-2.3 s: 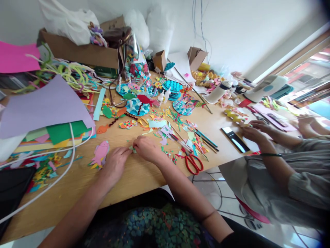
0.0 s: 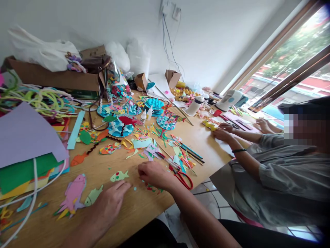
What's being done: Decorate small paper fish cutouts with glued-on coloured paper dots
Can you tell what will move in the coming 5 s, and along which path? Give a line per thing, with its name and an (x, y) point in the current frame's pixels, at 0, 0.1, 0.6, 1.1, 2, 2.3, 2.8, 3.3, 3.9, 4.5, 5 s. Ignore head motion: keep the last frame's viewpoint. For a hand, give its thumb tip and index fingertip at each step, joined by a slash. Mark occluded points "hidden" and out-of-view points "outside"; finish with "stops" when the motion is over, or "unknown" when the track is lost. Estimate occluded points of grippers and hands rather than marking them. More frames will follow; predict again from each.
small yellow paper dot: hidden hidden hidden hidden (125, 173) (121, 180) (120, 181) (123, 178) hidden hidden hidden
left hand: (119, 191)/(133, 186) (123, 190)/(135, 184) (123, 192)/(132, 182) (122, 192)/(132, 180) (123, 178)/(125, 175) (121, 182)/(123, 182) (119, 185)/(120, 186) (110, 183)/(114, 181) (103, 187)/(115, 182) stops
right hand: (142, 174)/(138, 177) (148, 155)/(143, 156) (148, 129)/(146, 129) unknown

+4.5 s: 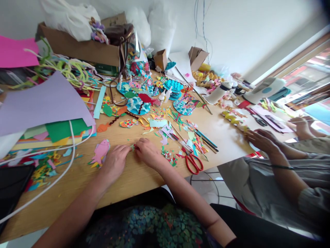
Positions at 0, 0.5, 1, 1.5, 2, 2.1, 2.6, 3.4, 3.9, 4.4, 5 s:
left hand: (124, 154)/(133, 152) (124, 154)/(134, 152) (123, 155)/(134, 153) (123, 154)/(134, 153) (123, 154)/(134, 153) (123, 154)/(134, 153) (123, 154)/(134, 152) (121, 154)/(131, 149) (128, 150)/(129, 151) (124, 150)/(129, 146) (126, 152)/(132, 149)
right hand: (137, 149)/(135, 151) (136, 148)/(135, 149) (138, 148)/(135, 150) (137, 148)/(134, 150) (136, 149)/(134, 152) (136, 149)/(133, 152) (145, 145)/(142, 147) (171, 133)/(167, 134) (175, 136)/(174, 139) (178, 147)/(175, 149) (159, 155)/(157, 155)

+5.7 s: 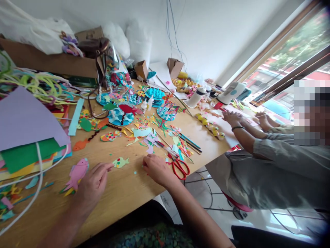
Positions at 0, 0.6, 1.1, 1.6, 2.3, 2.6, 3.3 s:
left hand: (107, 170)/(115, 167) (117, 165)/(125, 160) (108, 162)/(110, 156) (104, 160)/(107, 154) (131, 158)/(132, 154) (129, 161)/(129, 161) (126, 164)/(128, 165)
right hand: (146, 165)/(145, 166) (155, 131)/(152, 132) (151, 125)/(149, 125) (151, 124)/(149, 124) (129, 153)/(134, 154) (128, 157)/(133, 158) (153, 126)/(150, 127)

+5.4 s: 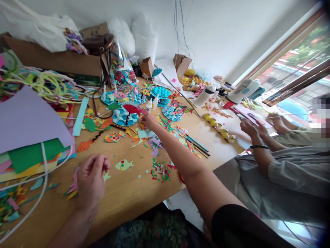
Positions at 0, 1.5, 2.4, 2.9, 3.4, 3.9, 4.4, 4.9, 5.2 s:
right hand: (142, 122)/(142, 122) (173, 171)/(168, 173) (166, 164)/(163, 166) (174, 169)/(170, 171) (174, 169)/(171, 172) (173, 169)/(170, 172) (174, 169)/(171, 172) (175, 177)/(170, 178) (172, 177)/(169, 181)

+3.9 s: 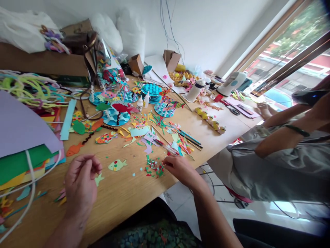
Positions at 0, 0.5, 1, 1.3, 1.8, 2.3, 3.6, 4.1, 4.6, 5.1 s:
light green paper fish with coloured dots: (117, 165) (117, 165) (117, 165) (117, 165) (117, 165) (117, 165) (117, 165) (117, 165) (110, 167) (113, 167)
left hand: (96, 160)/(93, 157) (93, 159)/(91, 157) (96, 161)/(92, 157) (96, 160)/(93, 157) (97, 161)/(95, 158) (100, 162)/(96, 158) (97, 160)/(96, 159) (99, 176)/(108, 172) (97, 183)/(111, 172) (98, 183)/(112, 172)
right hand: (167, 165)/(164, 168) (167, 164)/(165, 167) (169, 172)/(165, 173) (166, 172)/(163, 176) (176, 163)/(174, 165) (170, 164)/(169, 166) (166, 144)/(160, 145) (130, 164)/(126, 168) (116, 168)/(113, 171) (122, 163)/(118, 166)

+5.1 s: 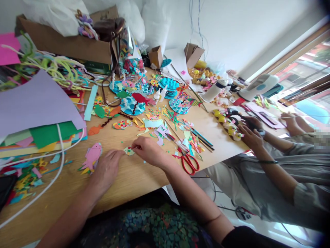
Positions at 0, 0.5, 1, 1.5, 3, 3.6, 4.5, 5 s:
small light blue paper dot: hidden hidden hidden hidden (137, 156) (133, 147) hidden hidden
left hand: (114, 162)/(126, 156) (119, 161)/(129, 157) (125, 157)/(129, 154) (121, 156)/(124, 155) (134, 157)/(134, 158) (121, 155)/(126, 155) stops
right hand: (136, 149)/(132, 151) (178, 156)/(174, 158) (156, 160)/(153, 159) (156, 157)/(153, 159) (140, 157)/(140, 159) (135, 148)/(133, 150) (135, 147)/(134, 149) (138, 146)/(136, 148)

